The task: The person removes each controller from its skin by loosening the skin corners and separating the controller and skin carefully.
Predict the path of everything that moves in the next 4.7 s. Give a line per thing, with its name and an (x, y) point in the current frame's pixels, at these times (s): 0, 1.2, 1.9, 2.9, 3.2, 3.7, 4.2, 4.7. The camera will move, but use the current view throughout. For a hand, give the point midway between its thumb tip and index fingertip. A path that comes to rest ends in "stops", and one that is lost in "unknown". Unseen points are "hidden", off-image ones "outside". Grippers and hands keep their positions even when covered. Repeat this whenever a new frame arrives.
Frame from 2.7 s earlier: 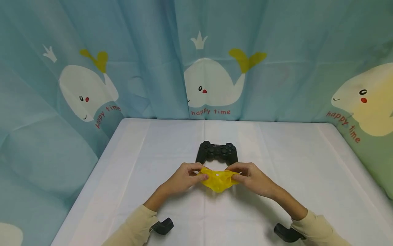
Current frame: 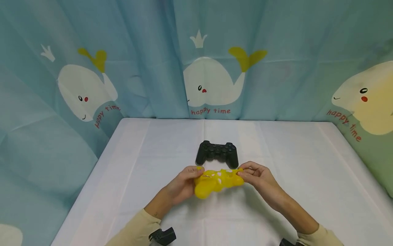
yellow silicone controller skin: (218, 181) (213, 184) (212, 177) (209, 192) (210, 189) (211, 185) stops
right hand: (238, 172) (223, 200) (225, 200) (224, 181) (228, 180) (229, 176) (233, 175) (232, 179)

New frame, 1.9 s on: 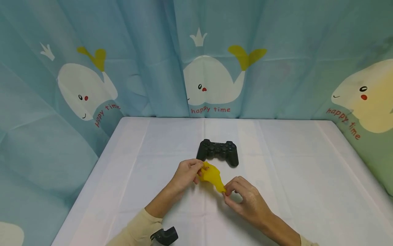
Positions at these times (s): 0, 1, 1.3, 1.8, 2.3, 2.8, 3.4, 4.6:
yellow silicone controller skin: (212, 176) (209, 190) (210, 187) (211, 183) (207, 180) (208, 183) (217, 188) (242, 176)
left hand: (206, 168) (208, 180) (210, 177) (213, 172) (205, 168) (207, 172) (217, 181) (225, 180)
right hand: (225, 198) (225, 180) (228, 179) (229, 174) (233, 174) (232, 178) (233, 176) (262, 169)

